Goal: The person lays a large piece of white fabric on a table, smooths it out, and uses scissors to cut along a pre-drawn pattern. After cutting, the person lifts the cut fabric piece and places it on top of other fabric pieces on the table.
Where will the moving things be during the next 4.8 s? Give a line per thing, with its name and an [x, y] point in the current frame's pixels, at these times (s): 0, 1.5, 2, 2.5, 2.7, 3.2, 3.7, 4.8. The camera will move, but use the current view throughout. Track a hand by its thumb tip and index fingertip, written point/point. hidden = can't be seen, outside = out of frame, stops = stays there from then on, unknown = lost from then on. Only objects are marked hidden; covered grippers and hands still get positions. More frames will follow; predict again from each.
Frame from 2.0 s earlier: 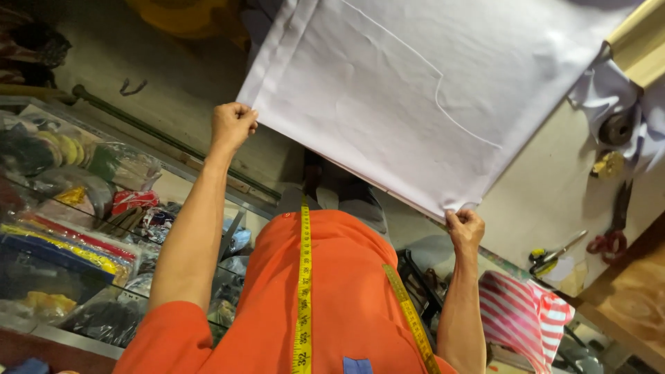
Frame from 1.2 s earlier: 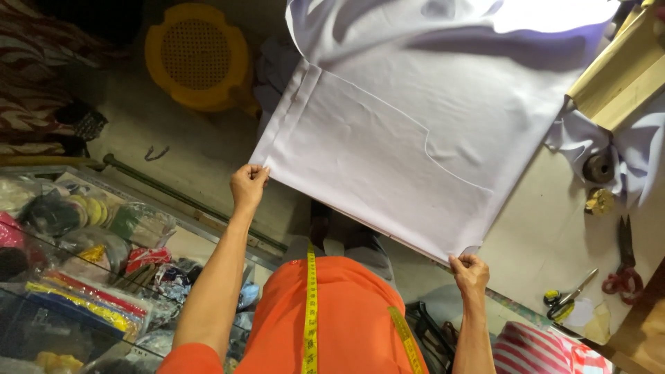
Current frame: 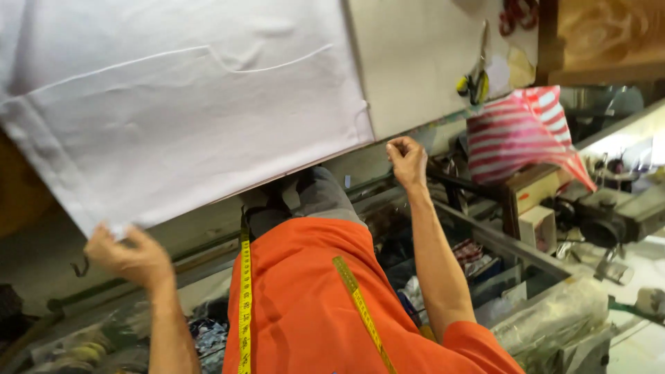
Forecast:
large white fabric: [192, 78] [231, 50] [239, 48] [231, 47] [240, 41] [253, 36] [229, 42] [245, 53]
yellow and black handled scissors: [479, 71] [479, 71] [479, 71] [479, 71] [479, 71] [479, 71] [480, 74] [389, 174]
left hand: [132, 224]/[115, 222] [361, 140]/[355, 144] [362, 140]/[357, 144] [364, 143]/[361, 142] [361, 130]/[366, 121] [369, 112]/[379, 94] [363, 117]/[368, 92] [357, 116]/[364, 96]
right hand: [388, 145]/[388, 146] [371, 136]/[375, 137] [373, 134]/[376, 136] [371, 132]/[376, 134] [376, 119]/[379, 105] [449, 100]/[455, 91] [470, 94]/[489, 80] [387, 192]/[383, 173]

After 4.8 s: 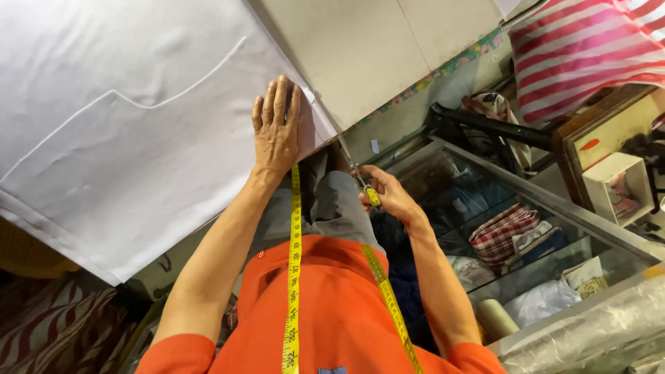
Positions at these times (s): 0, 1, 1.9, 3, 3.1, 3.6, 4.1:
large white fabric: [125, 99] [118, 108] [114, 101] [108, 88] [108, 88] [110, 85] [107, 82]
yellow and black handled scissors: [356, 173] [341, 170] [330, 159] [317, 153] [315, 153] [308, 153] [308, 152]
left hand: [300, 114]/[299, 88] [292, 111]/[295, 86] [286, 107]/[295, 85] [288, 103]/[297, 86] [287, 104]/[298, 86] [295, 107]/[305, 87] [294, 108]/[304, 88]
right hand: [357, 195]/[356, 169] [340, 192]/[344, 164] [326, 183]/[332, 158] [305, 177]/[316, 153] [302, 175]/[314, 151] [289, 172]/[302, 153] [292, 168]/[305, 148]

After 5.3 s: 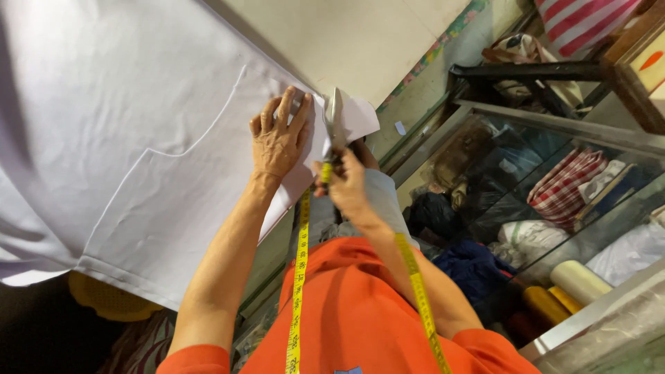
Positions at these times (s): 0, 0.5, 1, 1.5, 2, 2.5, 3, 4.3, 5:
large white fabric: [140, 145] [144, 143] [148, 141] [152, 148] [165, 165] [171, 168] [176, 170] [165, 171] [158, 168]
yellow and black handled scissors: [331, 145] [368, 138] [360, 121] [379, 114] [357, 119] [358, 120] [353, 117] [340, 114] [317, 106]
left hand: [306, 119]/[311, 97] [303, 123]/[299, 95] [306, 119]/[295, 92] [308, 117]/[295, 91] [290, 105]/[268, 83] [292, 106]/[267, 83] [287, 106]/[266, 86] [288, 108]/[263, 85] [289, 108]/[260, 87]
right hand: [315, 162]/[325, 150] [379, 158]/[367, 147] [372, 128]/[354, 128] [386, 135]/[369, 117] [372, 146]/[360, 121] [369, 145]/[360, 120] [367, 142]/[354, 124] [352, 144]/[342, 119] [329, 137]/[321, 110]

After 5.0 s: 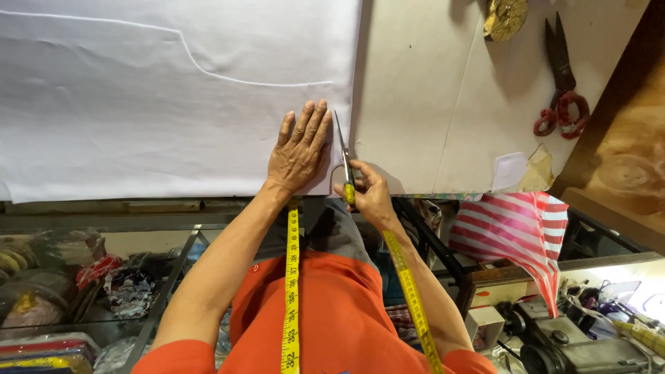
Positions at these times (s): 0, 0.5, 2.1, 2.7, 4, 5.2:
large white fabric: [182, 68] [176, 59] [54, 32] outside [60, 69] [83, 97]
yellow and black handled scissors: [346, 161] [344, 151] hidden [213, 212] [41, 269] [16, 267]
left hand: [328, 141]/[332, 112] [328, 141]/[332, 112] [118, 206]/[109, 189] outside [25, 182]/[35, 187] [20, 185]/[26, 191]
right hand: [334, 189]/[344, 164] [329, 177]/[343, 154] unknown

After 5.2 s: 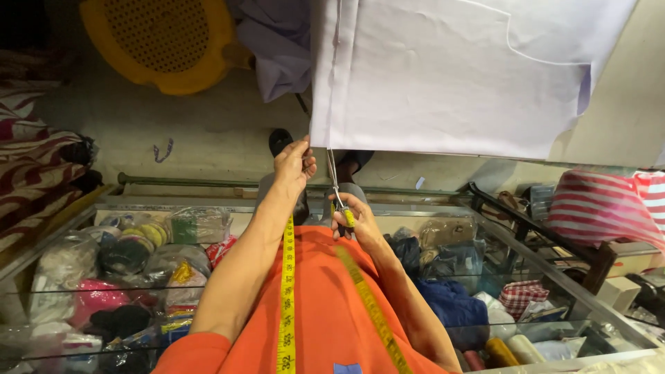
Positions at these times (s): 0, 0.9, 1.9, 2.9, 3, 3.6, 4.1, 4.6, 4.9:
large white fabric: [462, 52] [460, 59] [467, 61] [470, 58] [470, 57] [470, 51] [469, 44] [470, 32] [471, 28]
yellow and black handled scissors: [339, 199] [341, 207] [342, 200] [332, 181] [331, 180] [332, 173] [333, 164] [334, 150] [338, 140]
left hand: [308, 137]/[306, 144] [309, 128]/[307, 133] [319, 117]/[316, 121] [312, 139]/[305, 137] stops
right hand: [333, 213]/[331, 196] [336, 221]/[333, 203] [339, 214]/[333, 198] [322, 197]/[324, 180] [321, 197]/[324, 180] [321, 186]/[324, 171] [321, 176]/[326, 160] [322, 162]/[327, 150] [329, 151]/[329, 142]

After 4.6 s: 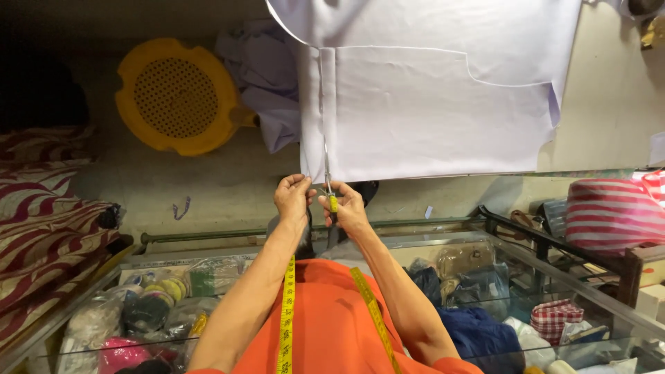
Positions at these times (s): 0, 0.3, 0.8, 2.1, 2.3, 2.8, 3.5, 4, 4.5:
large white fabric: [431, 73] [431, 69] [430, 70] [432, 60] [432, 59] [432, 60] [445, 44] [404, 77] [381, 69]
yellow and black handled scissors: [329, 185] [331, 175] [330, 166] [324, 116] [324, 119] [325, 104] [339, 153] [286, 151] [275, 121]
left hand: [309, 179]/[302, 178] [310, 178]/[303, 177] [307, 181]/[301, 178] [308, 181]/[303, 179] [307, 181]/[303, 179] [307, 181]/[303, 179] [261, 88]/[265, 87] [329, 72]/[334, 27] [330, 78]/[333, 30]
right hand: [319, 196]/[324, 185] [323, 185]/[324, 178] [323, 178]/[323, 170] [314, 128]/[318, 123] [313, 128]/[319, 121] [312, 109]/[318, 104] [331, 168]/[332, 152] [264, 153]/[277, 151] [257, 110]/[266, 114]

